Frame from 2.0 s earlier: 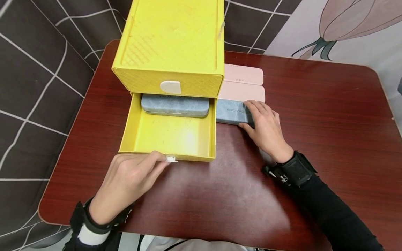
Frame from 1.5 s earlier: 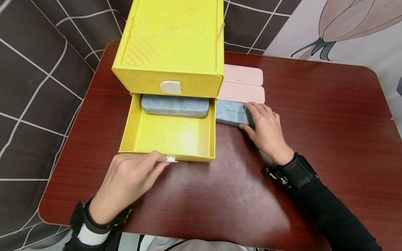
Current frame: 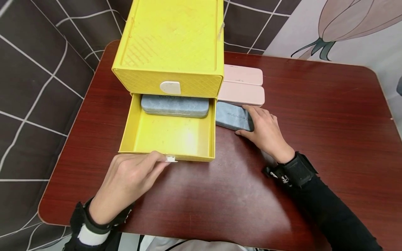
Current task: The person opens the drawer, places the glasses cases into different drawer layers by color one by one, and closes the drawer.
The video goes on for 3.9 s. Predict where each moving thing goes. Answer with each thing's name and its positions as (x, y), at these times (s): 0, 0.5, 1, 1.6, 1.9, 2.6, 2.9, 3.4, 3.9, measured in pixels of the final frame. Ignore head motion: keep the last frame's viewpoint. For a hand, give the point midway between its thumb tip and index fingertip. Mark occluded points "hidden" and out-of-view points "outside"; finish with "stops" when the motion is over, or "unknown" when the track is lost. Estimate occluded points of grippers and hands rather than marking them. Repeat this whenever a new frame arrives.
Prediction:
blue glasses case: (238, 118) (238, 117) (238, 118) (239, 118) (239, 118) (240, 119) (241, 120) (243, 121) (245, 123)
right hand: (243, 119) (243, 119) (243, 119) (244, 119) (244, 119) (246, 121) (247, 122) (251, 124) (255, 127)

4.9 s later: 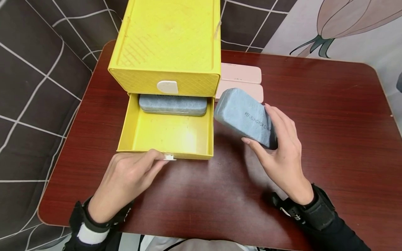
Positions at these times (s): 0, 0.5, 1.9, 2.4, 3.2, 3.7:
blue glasses case: (246, 119) (239, 116) (214, 106) (193, 107) (174, 110) (171, 112)
right hand: (259, 122) (253, 121) (231, 114) (213, 116) (192, 118) (187, 120)

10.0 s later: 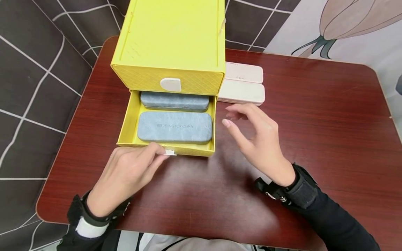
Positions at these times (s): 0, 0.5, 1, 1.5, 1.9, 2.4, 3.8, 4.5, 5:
yellow plastic drawer with white handle: (168, 123) (169, 122) (169, 121) (170, 119) (171, 117) (171, 115) (172, 114) (172, 112) (173, 110)
blue glasses case: (175, 126) (175, 124) (176, 122) (177, 118) (177, 114) (177, 111) (178, 107) (179, 104) (179, 102)
left hand: (166, 158) (167, 154) (168, 151) (168, 147) (170, 141) (170, 139) (171, 132) (172, 128) (172, 123)
right hand: (229, 115) (240, 117) (244, 121) (245, 122) (246, 123) (247, 125) stops

